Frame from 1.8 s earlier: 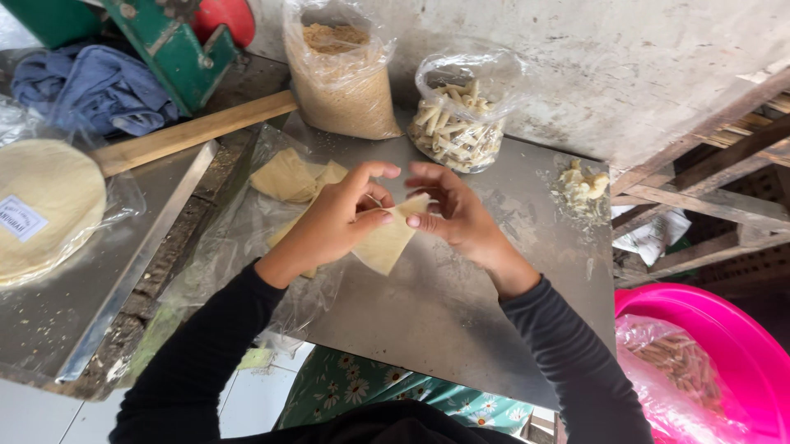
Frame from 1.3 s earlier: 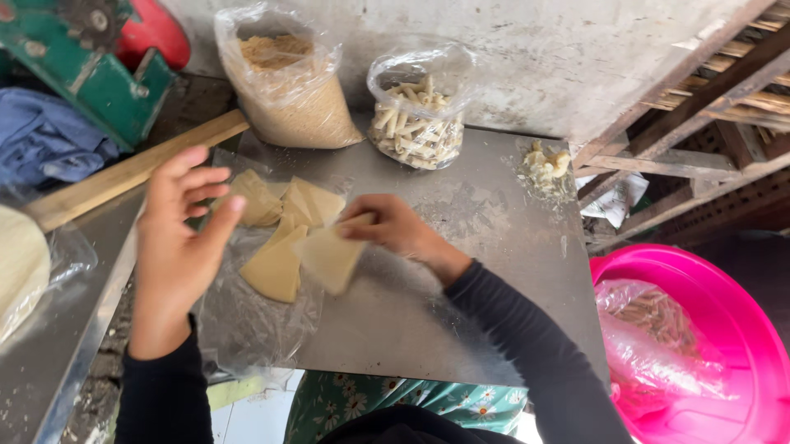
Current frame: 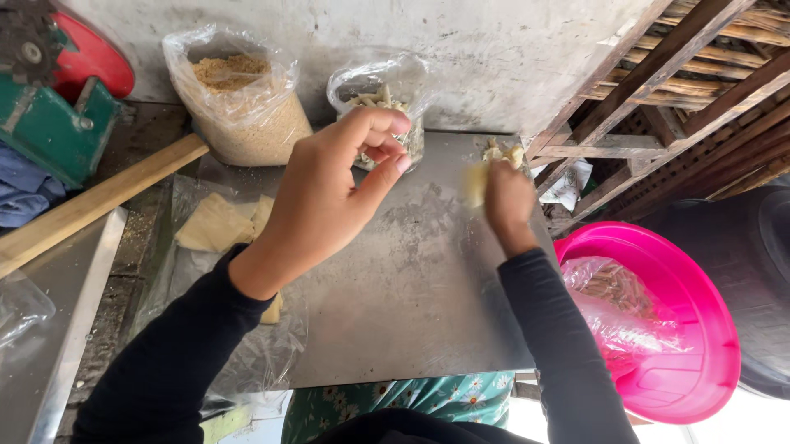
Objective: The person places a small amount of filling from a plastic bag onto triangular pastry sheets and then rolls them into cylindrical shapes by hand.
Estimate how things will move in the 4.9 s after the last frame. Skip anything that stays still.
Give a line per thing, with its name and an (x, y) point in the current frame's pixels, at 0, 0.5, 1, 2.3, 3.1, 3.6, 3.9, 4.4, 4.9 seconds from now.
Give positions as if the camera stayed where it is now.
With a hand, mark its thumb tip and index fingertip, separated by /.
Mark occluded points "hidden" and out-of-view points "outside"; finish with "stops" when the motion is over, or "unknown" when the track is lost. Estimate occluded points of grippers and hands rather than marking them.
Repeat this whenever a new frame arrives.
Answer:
small stack of triangular pastry sheets: (475, 184) (535, 227) (526, 232) (389, 232) (397, 243) (383, 224) (375, 222) (381, 223) (397, 229)
thin triangular pastry sheet: hidden hidden hidden hidden (394, 234) (434, 165) (423, 196) stops
left hand: (405, 160)/(403, 129) (443, 167)/(443, 141) (446, 181)/(445, 155) (365, 213)/(399, 217) (380, 224)/(401, 226) (379, 231)/(377, 212) (371, 229)/(367, 209) (372, 223)/(375, 209) (377, 222)/(402, 217)
right hand: (485, 169)/(484, 170) (555, 208)/(544, 199) (514, 221)/(510, 211) (396, 261)/(392, 236) (408, 232)/(404, 231) (451, 172)/(448, 168) (431, 222)/(425, 214) (420, 237)/(416, 225) (407, 257)/(402, 240)

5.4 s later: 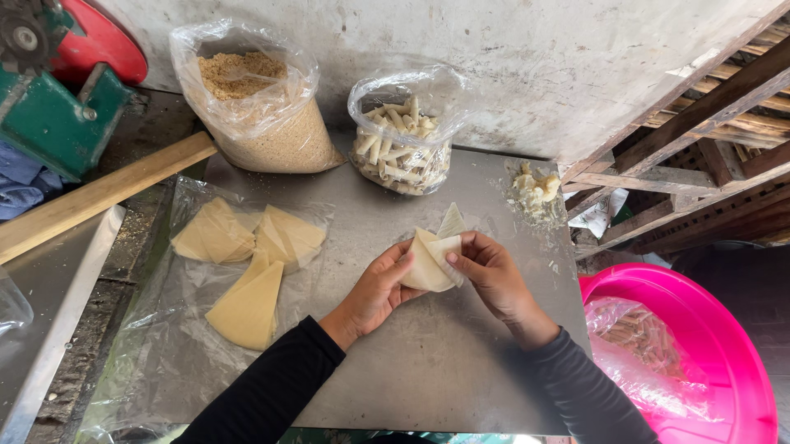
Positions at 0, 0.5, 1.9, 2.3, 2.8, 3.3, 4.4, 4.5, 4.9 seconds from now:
small stack of triangular pastry sheets: (426, 265) (416, 258) (404, 250) (404, 250) (403, 250) (404, 250) (420, 253) (420, 251) (428, 266)
thin triangular pastry sheet: (446, 253) (480, 217) (485, 204) (451, 237) (450, 236) (452, 236) (457, 229) stops
left hand: (409, 255)/(424, 243) (413, 256)/(413, 238) (401, 249)/(399, 230) (401, 248)/(400, 230) (400, 248)/(399, 231) (401, 249)/(400, 231) (389, 235)/(421, 232) (396, 239)/(421, 233) (421, 261)/(424, 241)
right hand: (451, 256)/(445, 246) (498, 246)/(488, 218) (485, 232)/(479, 224) (459, 257)/(444, 242) (455, 264)/(442, 250) (457, 270)/(442, 255) (428, 290)/(428, 261) (433, 282)/(427, 265) (444, 270)/(446, 260)

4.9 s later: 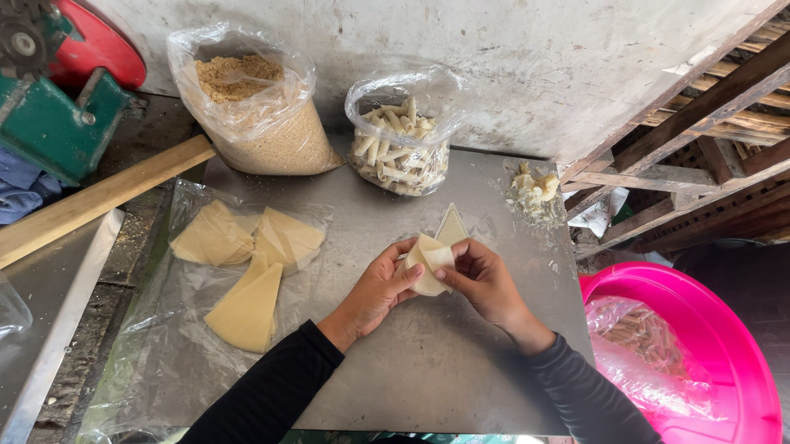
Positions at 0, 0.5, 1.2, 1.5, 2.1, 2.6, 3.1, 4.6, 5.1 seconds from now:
small stack of triangular pastry sheets: (426, 269) (419, 266) (404, 249) (404, 251) (406, 253) (414, 253) (431, 266) (395, 236) (394, 239)
thin triangular pastry sheet: (437, 257) (456, 250) (450, 245) (450, 243) (452, 245) (453, 245) (453, 245) (453, 245) hidden
thin triangular pastry sheet: hidden hidden hidden hidden hidden hidden (441, 257) (490, 240) (452, 253)
left hand: (418, 264)/(421, 245) (415, 266)/(416, 243) (397, 251)/(395, 228) (399, 252)/(397, 231) (401, 255)/(400, 233) (397, 250)/(404, 233) (415, 261)/(433, 248) (393, 240)/(387, 220) (389, 240)/(383, 222)
right hand: (442, 273)/(443, 262) (467, 262)/(466, 248) (460, 259)/(455, 253) (458, 274)/(446, 263) (458, 280)/(447, 271) (441, 281)/(449, 264) (449, 265)/(445, 256) (494, 238)/(491, 230) (464, 273)/(454, 259)

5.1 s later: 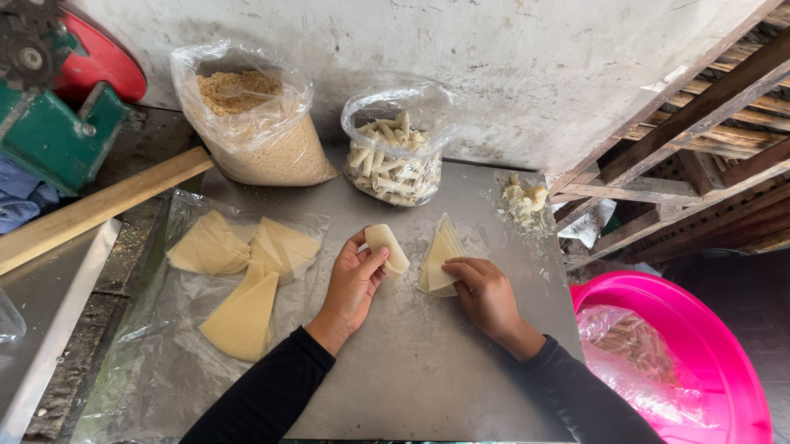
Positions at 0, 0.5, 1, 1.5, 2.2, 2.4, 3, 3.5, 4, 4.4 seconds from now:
small stack of triangular pastry sheets: (388, 248) (390, 251) (390, 254) (429, 303) (388, 266) (386, 263) (389, 270) (395, 273) stops
thin triangular pastry sheet: hidden hidden hidden hidden (468, 245) (490, 238) (445, 266) stops
left hand: (383, 249)/(377, 231) (387, 254)/(380, 235) (388, 255)/(382, 238) (437, 316)/(431, 271) (389, 254)/(382, 232) (380, 250)/(369, 227) (388, 256)/(378, 228) (395, 261)/(385, 230) (399, 263)/(390, 231) (402, 265)/(392, 232)
right hand: (456, 281)/(447, 267) (453, 288)/(446, 274) (451, 290)/(444, 276) (441, 305)/(444, 270) (503, 247)/(492, 234) (496, 249)/(495, 241) (458, 295)/(448, 288) (455, 303)/(446, 298) (450, 309)/(445, 305) (454, 308)/(448, 304)

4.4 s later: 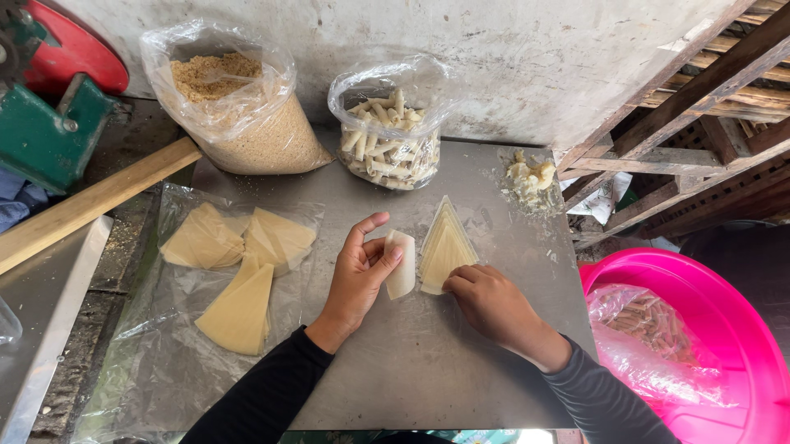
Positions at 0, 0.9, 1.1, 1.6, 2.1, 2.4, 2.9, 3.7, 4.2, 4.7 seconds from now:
small stack of triangular pastry sheets: (400, 263) (448, 263) (448, 263) (445, 261) (446, 266) (446, 266) (446, 266) (446, 266) (446, 266) hidden
small stack of triangular pastry sheets: hidden hidden hidden hidden hidden hidden (231, 317) (240, 311) (243, 319) (394, 279)
left hand: (399, 252)/(389, 218) (458, 308)/(473, 295) (460, 316)/(479, 302) (448, 305)/(467, 291) (451, 308)/(469, 292) (452, 307)/(470, 293) (353, 261)/(358, 247) (232, 310)/(214, 282) (233, 319)/(227, 284) (392, 270)/(389, 246)
right hand: (455, 295)/(448, 291) (466, 267)/(459, 260) (464, 265)/(458, 258) (463, 266)/(456, 261) (475, 255)/(460, 247) (475, 256)/(461, 248) (467, 260)/(456, 251) (463, 260)/(453, 250) (462, 262)/(452, 254) (442, 301)/(445, 280)

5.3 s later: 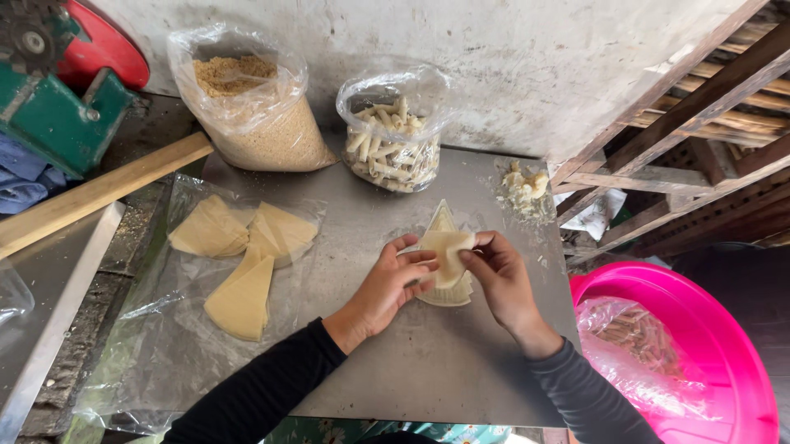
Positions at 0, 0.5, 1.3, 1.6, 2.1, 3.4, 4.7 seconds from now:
small stack of triangular pastry sheets: (446, 255) (412, 244) (417, 261) (417, 262) (420, 257) (387, 232) (400, 237)
thin triangular pastry sheet: hidden hidden hidden hidden (447, 227) (436, 277) (438, 276)
left hand: (422, 261)/(417, 240) (396, 239)/(417, 241) (391, 233)/(433, 252) (391, 232)/(432, 253) (416, 273)/(424, 252) (388, 244)/(392, 229) (396, 244)/(406, 236)
right hand: (464, 254)/(461, 244) (437, 271)/(455, 240) (427, 283)/(423, 276) (428, 277)/(422, 267) (474, 222)/(468, 214) (446, 318)/(431, 294) (427, 322)/(424, 297)

